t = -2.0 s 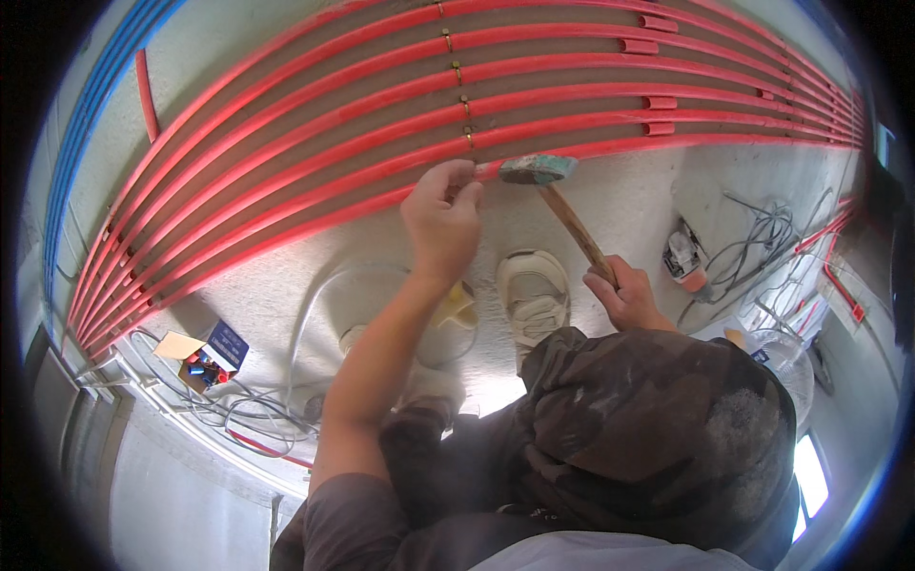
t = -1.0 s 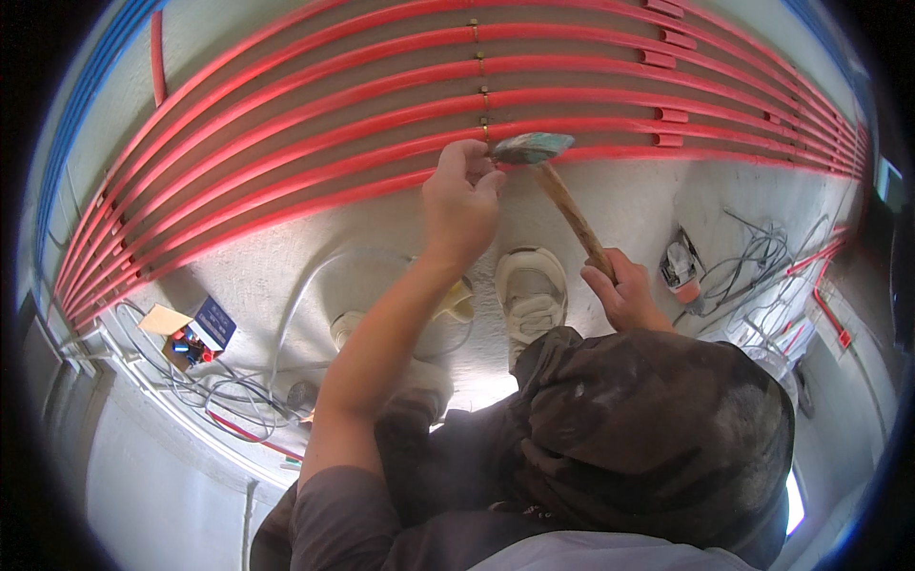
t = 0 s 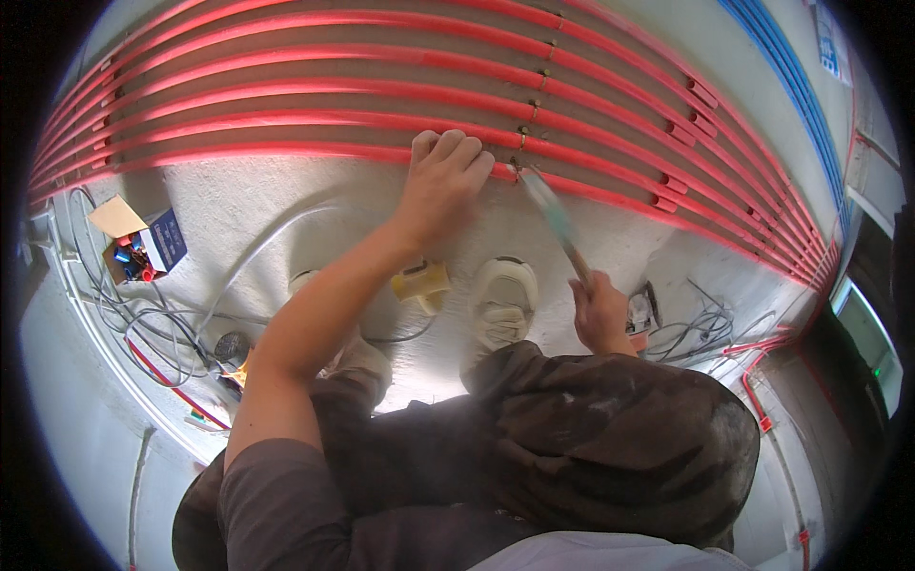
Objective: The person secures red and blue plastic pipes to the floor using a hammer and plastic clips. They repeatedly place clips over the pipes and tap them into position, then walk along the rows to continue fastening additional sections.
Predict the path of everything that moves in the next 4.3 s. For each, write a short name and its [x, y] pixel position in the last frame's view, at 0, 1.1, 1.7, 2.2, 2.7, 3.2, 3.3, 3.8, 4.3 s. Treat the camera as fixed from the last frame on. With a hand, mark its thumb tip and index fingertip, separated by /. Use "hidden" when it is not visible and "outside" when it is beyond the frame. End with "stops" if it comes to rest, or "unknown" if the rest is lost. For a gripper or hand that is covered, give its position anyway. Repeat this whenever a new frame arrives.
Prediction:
hammer with wooden handle: [563, 237] [573, 222] [554, 209] [533, 224] [540, 213] [590, 153] [582, 114] [589, 136] [589, 136]
left hand: [476, 178]/[488, 158] [471, 177]/[485, 160] [467, 171]/[478, 153] [461, 167]/[470, 150] [456, 164]/[465, 146] [438, 172]/[454, 151] [384, 182]/[402, 163] [226, 235]/[214, 218] [192, 223]/[179, 213]
right hand: [569, 284]/[581, 275] [569, 280]/[583, 281] [556, 277]/[568, 276] [531, 277]/[544, 275] [530, 262]/[543, 258] [573, 216]/[590, 207] [574, 190]/[591, 178] [660, 116]/[684, 110] [687, 165]/[699, 166]

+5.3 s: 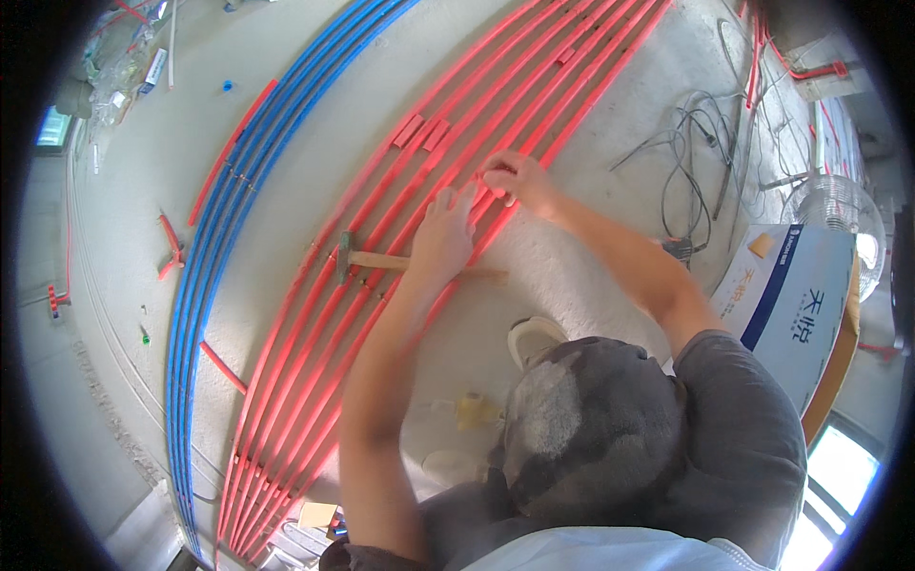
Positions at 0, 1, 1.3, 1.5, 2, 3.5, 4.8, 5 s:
bunch of short red pipe pieces: [419, 133] [422, 135] [381, 160] [355, 185] [432, 208] hidden outside outside
bunch of short red pipe pieces: [495, 187] [566, 66] [513, 105] [455, 143] [447, 152] hidden [665, 11] [664, 7]
left hand: [467, 226]/[470, 187] [408, 146]/[411, 139] [372, 148]/[375, 145] [352, 170]/[355, 161] [423, 183]/[433, 171] unknown
right hand: [491, 173]/[487, 172] [552, 69]/[569, 45] [507, 81]/[485, 81] [452, 114]/[451, 121] [433, 140]/[446, 137] unknown

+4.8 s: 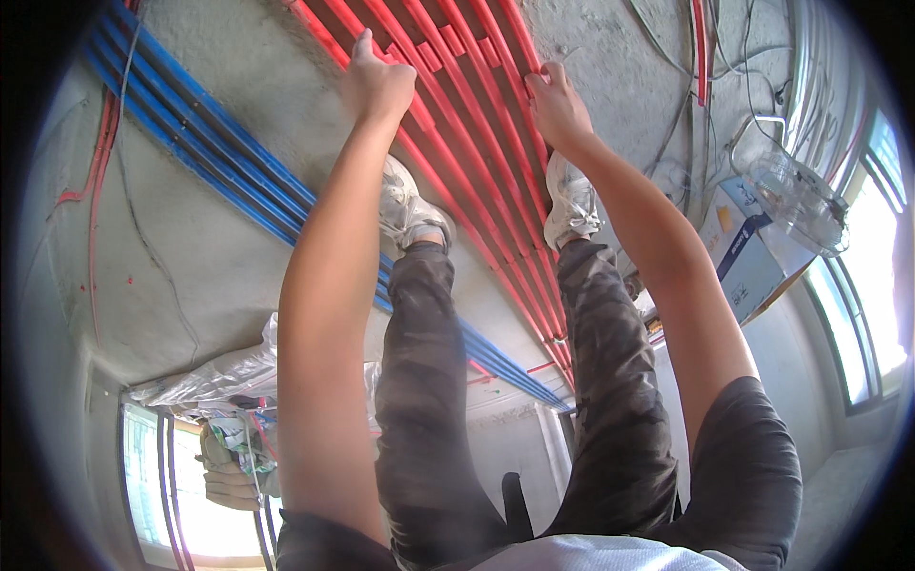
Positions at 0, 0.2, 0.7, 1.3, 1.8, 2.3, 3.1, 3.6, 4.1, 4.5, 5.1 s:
bunch of short red pipe pieces: [386, 64] [403, 62] [420, 81] [441, 71] [431, 95] [370, 500] [665, 434] [702, 405] [644, 460] [632, 442] [644, 443]
bunch of short red pipe pieces: [538, 86] [537, 93] [500, 64] [449, 47] [494, 66] [784, 288] hidden hidden [457, 484] [492, 477] [528, 459]
left hand: [396, 68]/[379, 42] [414, 71]/[404, 58] [427, 90]/[413, 78] [460, 82]/[423, 50] [446, 86]/[423, 87] [373, 491]/[365, 502] [651, 439]/[649, 437] [701, 400]/[703, 397] [646, 456]/[648, 454] [637, 435]/[638, 434] [644, 440]/[646, 440]
right hand: [537, 99]/[530, 82] [535, 102]/[530, 87] [497, 68]/[498, 57] [459, 49]/[451, 30] [494, 69]/[489, 51] [778, 290]/[781, 278] [543, 535]/[519, 534] [469, 519]/[463, 517] [462, 480]/[459, 479] [495, 473]/[493, 473] [532, 456]/[529, 455]

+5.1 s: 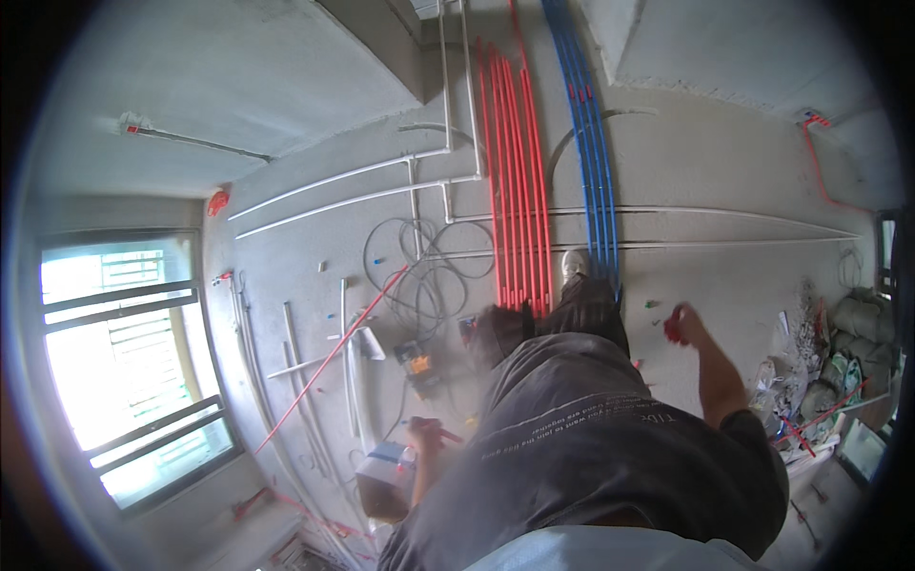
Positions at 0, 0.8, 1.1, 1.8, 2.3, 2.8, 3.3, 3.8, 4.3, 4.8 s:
bunch of short red pipe pieces: [433, 433] [292, 244] [295, 174] [352, 60] [416, 76] [477, 116] [496, 112] [502, 109] [505, 103] [505, 101]
bunch of short red pipe pieces: [673, 328] [618, 308] [547, 284] [428, 225] [404, 206] [457, 175] [458, 149] [454, 146] [475, 151] [503, 181]
left hand: [432, 422]/[428, 424] [295, 233]/[291, 234] [299, 165]/[296, 164] [355, 62]/[358, 58] [420, 80]/[422, 75] [485, 119]/[486, 114] [504, 112]/[506, 108] [512, 105]/[514, 107] [512, 97]/[514, 98] [511, 92]/[512, 93]
right hand: [665, 321]/[671, 315] [642, 312]/[632, 310] [558, 271]/[565, 282] [438, 218]/[447, 227] [411, 202]/[418, 211] [458, 172]/[463, 175] [458, 148]/[458, 149] [454, 143]/[456, 143] [478, 148]/[481, 150] [510, 176]/[514, 181]

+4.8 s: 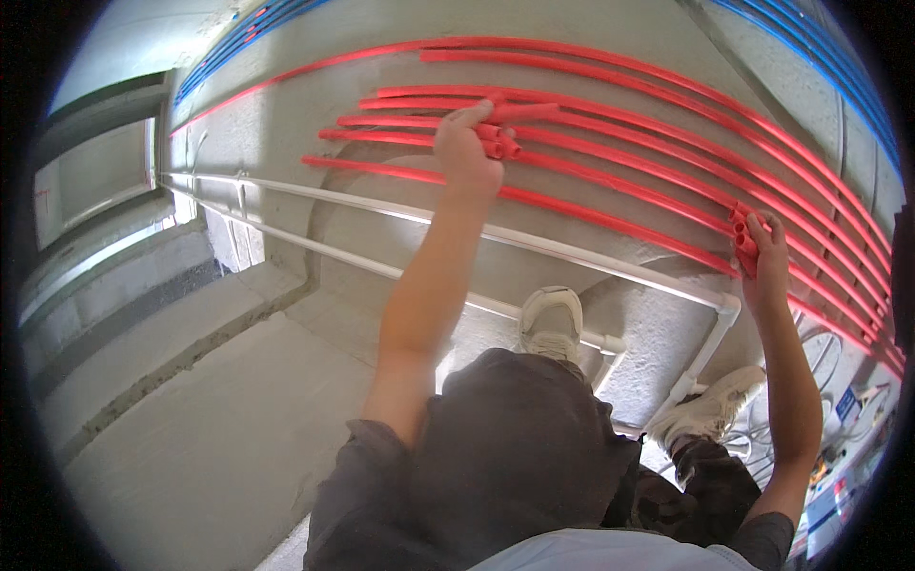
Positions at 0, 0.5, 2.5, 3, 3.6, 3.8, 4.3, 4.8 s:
bunch of short red pipe pieces: [500, 131] [506, 127] [494, 126] [526, 127] [505, 123] [506, 130] [505, 128] [470, 134]
bunch of short red pipe pieces: [745, 238] [740, 211] [567, 68] [583, 76] [621, 98] [632, 131] [617, 151] [561, 106]
left hand: [476, 103]/[478, 102] [489, 99]/[497, 94] [509, 100]/[512, 89] [539, 104]/[533, 75] [508, 103]/[513, 90] [505, 114]/[513, 100] [498, 113]/[503, 97] [463, 120]/[466, 106]
right hand: [746, 215]/[748, 207] [751, 182]/[745, 179] [582, 80]/[581, 80] [597, 71]/[594, 74] [613, 78]/[617, 89] [628, 102]/[628, 109] [610, 123]/[613, 125] [569, 107]/[572, 105]

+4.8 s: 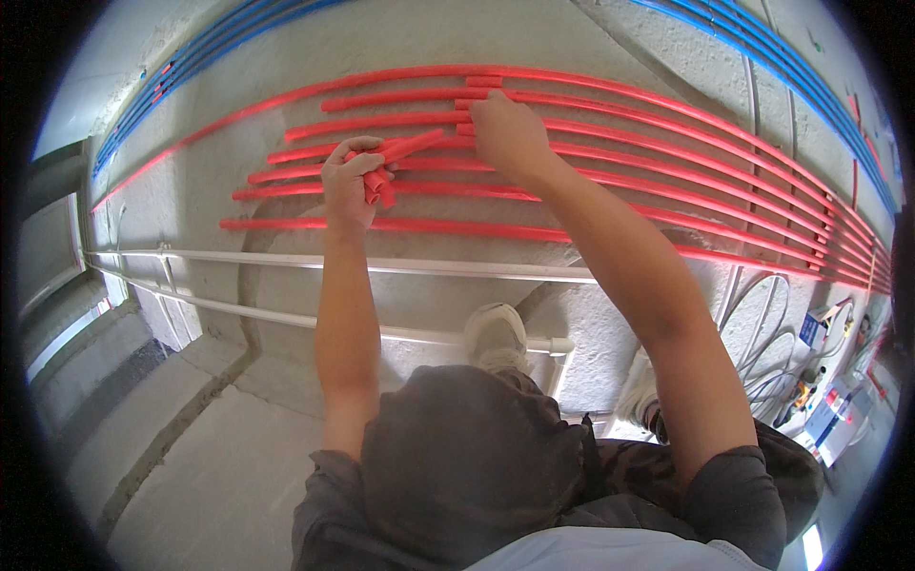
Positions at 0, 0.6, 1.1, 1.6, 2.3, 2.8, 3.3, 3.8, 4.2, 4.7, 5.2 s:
bunch of short red pipe pieces: [385, 168] [387, 177] [379, 181] [381, 185] [389, 186] [402, 191] [378, 215] [370, 225] [386, 220] [391, 210] [401, 217]
bunch of short red pipe pieces: [472, 126] [480, 150] [509, 168] [465, 176] [455, 165] [475, 143] stops
long red pipe: [515, 231] [515, 231] [515, 231] [515, 231] [515, 231] [515, 231] [515, 231] [520, 231] [532, 221] [486, 220] [486, 220]
left hand: [377, 155]/[377, 141] [382, 162]/[382, 148] [373, 166]/[373, 153] [376, 168]/[373, 155] [381, 168]/[381, 155] [400, 172]/[404, 155] [377, 199]/[379, 182] [365, 212]/[367, 193] [381, 204]/[384, 187] [381, 196]/[382, 180] [397, 205]/[397, 186]
right hand: [480, 125]/[483, 122] [483, 155]/[495, 148] [509, 139]/[498, 147] [481, 190]/[482, 178] [471, 187]/[472, 177] [542, 148]/[539, 115] [495, 220]/[494, 197] [511, 261]/[507, 253] [524, 250]/[516, 238] [481, 232]/[475, 177] [484, 217]/[489, 163]

